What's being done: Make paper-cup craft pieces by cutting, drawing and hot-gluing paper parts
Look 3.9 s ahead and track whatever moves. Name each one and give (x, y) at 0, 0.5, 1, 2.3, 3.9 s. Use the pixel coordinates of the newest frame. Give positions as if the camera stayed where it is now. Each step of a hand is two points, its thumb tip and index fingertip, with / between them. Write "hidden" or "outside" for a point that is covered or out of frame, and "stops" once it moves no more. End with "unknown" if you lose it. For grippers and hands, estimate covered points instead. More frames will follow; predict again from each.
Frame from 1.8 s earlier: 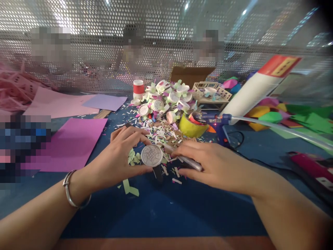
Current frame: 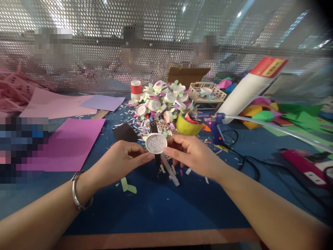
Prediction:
black paper piece: (125, 133) (125, 133) (125, 133) (125, 133) (117, 133)
left hand: (156, 154)/(147, 165) (157, 159)/(152, 166) (158, 157)/(153, 164) (151, 94)/(152, 96) (114, 131)/(111, 119)

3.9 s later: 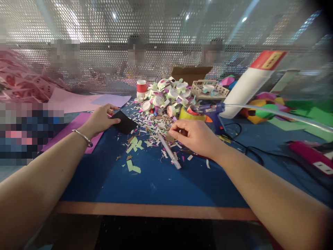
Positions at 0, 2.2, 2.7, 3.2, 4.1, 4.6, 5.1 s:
stack of red and white paper cups: (142, 88) (142, 88) (142, 88) (142, 88) (142, 85) (145, 93) (152, 114)
right hand: (171, 133)/(174, 137) (172, 134)/(174, 139) (170, 134)/(173, 139) (169, 133)/(171, 138) (168, 135)/(169, 140) (171, 135)/(172, 140) (172, 127)/(172, 129)

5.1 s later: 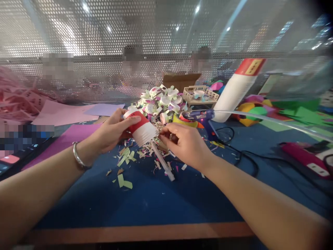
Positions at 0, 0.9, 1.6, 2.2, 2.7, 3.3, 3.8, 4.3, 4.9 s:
stack of red and white paper cups: (139, 126) (122, 117) stops
red and white paper cup: hidden (150, 141) (148, 145) (140, 138) (113, 110) (135, 121) (140, 127) (150, 136) (148, 136)
red and white paper cup: hidden hidden hidden (153, 141) (148, 128) (124, 124) stops
left hand: (141, 117)/(133, 117) (125, 117)/(115, 109) (146, 159)/(153, 130) (136, 143)/(140, 132) (111, 108)/(107, 106) (131, 122)/(136, 121) (140, 134)/(135, 124) (149, 145)/(149, 134) (149, 141)/(153, 135)
right hand: (162, 138)/(162, 139) (164, 135)/(168, 139) (157, 138)/(161, 138) (152, 137)/(160, 135) (161, 128)/(169, 129) (159, 133)/(162, 134) (166, 136)/(169, 138) (180, 152)/(185, 154) (184, 164)/(192, 160)

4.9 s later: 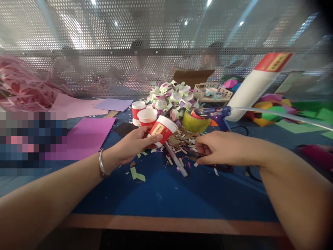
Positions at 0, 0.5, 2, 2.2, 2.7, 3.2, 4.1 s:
red and white paper cup: (162, 131) (159, 126) (166, 118) (166, 114) (151, 105) (158, 109) (172, 117)
dark red craft knife: (214, 165) hidden hidden hidden hidden (185, 140) (190, 146)
left hand: (165, 135)/(166, 130) (162, 128)/(162, 124) (167, 130)/(158, 113) (168, 124)/(156, 109) (152, 114)/(140, 101) (158, 121)/(146, 109) (168, 129)/(159, 114)
right hand: (198, 160)/(207, 157) (187, 140)/(200, 140) (180, 121)/(183, 122) (182, 119)/(183, 120) (178, 123)/(177, 124) (175, 126)/(178, 141) (176, 126)/(176, 143)

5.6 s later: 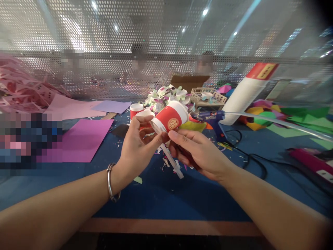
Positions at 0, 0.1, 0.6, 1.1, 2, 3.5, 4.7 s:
dark red craft knife: (185, 153) (184, 153) (182, 151) (178, 149) (172, 145) (171, 143) (171, 141)
left hand: (168, 134)/(154, 121) (165, 131)/(152, 121) (165, 131)/(155, 126) (168, 133)/(156, 129) (167, 134)/(159, 128) (170, 136)/(157, 129) (162, 124)/(157, 124)

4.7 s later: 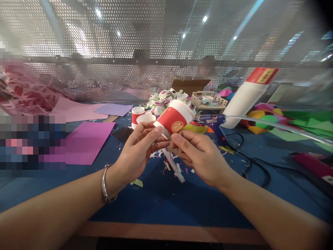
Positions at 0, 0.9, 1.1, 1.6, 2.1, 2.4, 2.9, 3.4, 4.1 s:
left hand: (163, 128)/(158, 128) (163, 129)/(158, 132) (165, 131)/(159, 131) (168, 135)/(158, 129) (168, 134)/(156, 127) (171, 136)/(158, 129) (163, 129)/(161, 127) stops

